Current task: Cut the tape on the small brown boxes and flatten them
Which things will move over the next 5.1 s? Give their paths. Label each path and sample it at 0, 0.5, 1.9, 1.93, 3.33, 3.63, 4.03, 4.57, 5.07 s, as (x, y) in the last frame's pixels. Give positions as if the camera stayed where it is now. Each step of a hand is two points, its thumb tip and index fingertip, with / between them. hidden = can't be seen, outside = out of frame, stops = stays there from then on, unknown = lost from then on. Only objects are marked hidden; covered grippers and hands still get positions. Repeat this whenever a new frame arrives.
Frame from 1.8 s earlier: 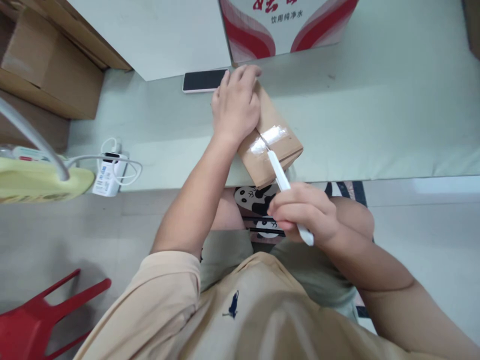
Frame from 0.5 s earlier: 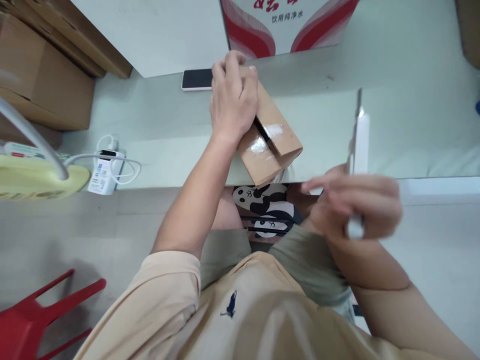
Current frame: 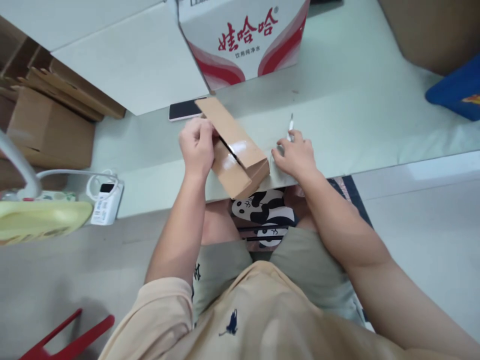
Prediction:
small brown cardboard box: (234, 150) (215, 161) (210, 178) (208, 176) (410, 63) outside (330, 20) stops
left hand: (205, 113)/(212, 140) (180, 178)/(186, 177) unknown
right hand: (272, 150)/(276, 147) (255, 197)/(254, 177) (277, 155)/(264, 168) (279, 150)/(266, 165) (383, 120)/(395, 127) (347, 44)/(359, 31) (240, 128)/(244, 116) (124, 145)/(114, 146) (49, 151)/(44, 144)

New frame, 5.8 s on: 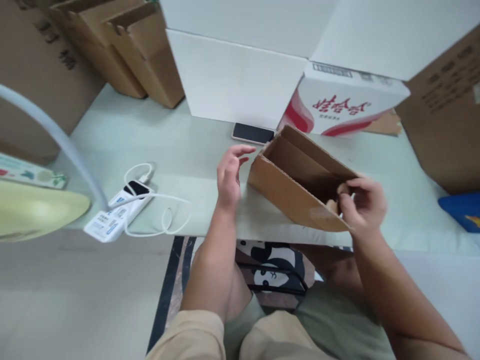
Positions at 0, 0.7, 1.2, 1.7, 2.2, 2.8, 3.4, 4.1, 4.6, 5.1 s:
white utility knife: (343, 195) (343, 195) (343, 195) (343, 195) (344, 189) (422, 210) (379, 225) (374, 226) (398, 204) (340, 186)
small brown cardboard box: (307, 180) (279, 188) (294, 134) (304, 166) (299, 166) (310, 167) (315, 165) (308, 164) (304, 167) (281, 160)
left hand: (235, 150)/(245, 153) (275, 155)/(276, 149) (286, 162)/(288, 173) (304, 175)/(292, 180) (344, 205)/(330, 185) (350, 210)/(340, 187) (351, 209)/(340, 187) (349, 205)/(333, 187) (335, 207)/(327, 185) unknown
right hand: (341, 193)/(347, 185) (365, 202)/(358, 187) (336, 219)/(333, 190) (354, 209)/(344, 198) (342, 198)/(339, 188) (378, 210)/(367, 194) (372, 228)/(363, 217) (369, 220)/(351, 213) (377, 209)/(377, 194) (327, 207)/(324, 188)

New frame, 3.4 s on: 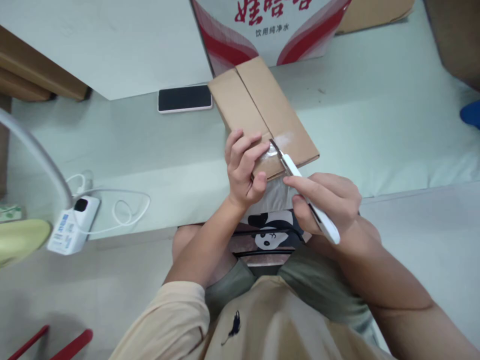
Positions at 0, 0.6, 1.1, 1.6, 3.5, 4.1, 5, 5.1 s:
white utility knife: (304, 192) (299, 194) (347, 150) (300, 137) stops
small brown cardboard box: (263, 120) (279, 120) (276, 125) (245, 124) (269, 204) (236, 115) (447, 85) outside
left hand: (265, 180)/(270, 147) (264, 175)/(265, 149) (250, 180)/(255, 149) unknown
right hand: (296, 197)/(277, 189) (292, 187)/(275, 182) (322, 164)/(323, 143) (282, 171)/(279, 147) (303, 166)/(294, 143) (337, 126)/(308, 126) (431, 175)/(429, 175) (437, 168)/(448, 179)

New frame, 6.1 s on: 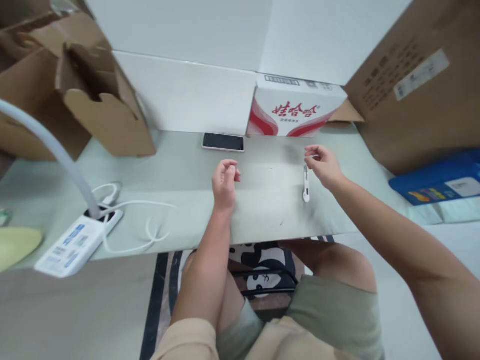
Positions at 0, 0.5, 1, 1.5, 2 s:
small brown cardboard box: (105, 105) (105, 105) (161, 138) (256, 184) (257, 188)
left hand: (235, 165)/(236, 166) (166, 167)/(178, 173) (121, 190)/(118, 189) (208, 161)/(204, 166) (238, 168)/(214, 146)
right hand: (306, 161)/(305, 152) (149, 139)/(130, 111) (193, 149)/(190, 145) (302, 204)/(290, 194) (298, 197)/(292, 188)

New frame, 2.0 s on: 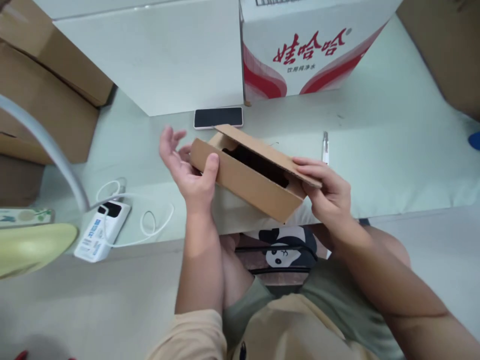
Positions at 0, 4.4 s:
small brown cardboard box: (253, 172) (280, 138)
left hand: (212, 154)/(182, 128) (287, 182)/(291, 160)
right hand: (303, 181)/(292, 171) (267, 278)/(256, 267)

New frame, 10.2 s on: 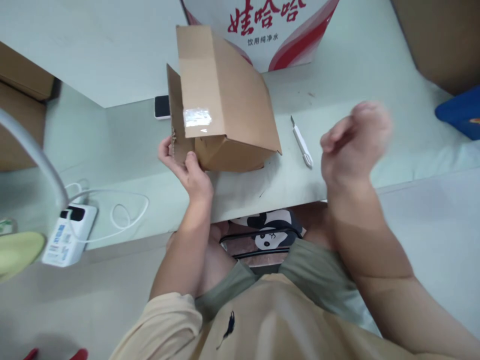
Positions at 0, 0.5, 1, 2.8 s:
small brown cardboard box: (223, 100) (241, 109) (252, 113) (232, 142)
left hand: (190, 156)/(166, 141) (216, 154)/(199, 137) (226, 161)/(211, 146) (171, 138)/(180, 141)
right hand: (362, 95)/(345, 125) (277, 156)/(278, 135) (278, 148)/(295, 123) (335, 124)/(309, 149)

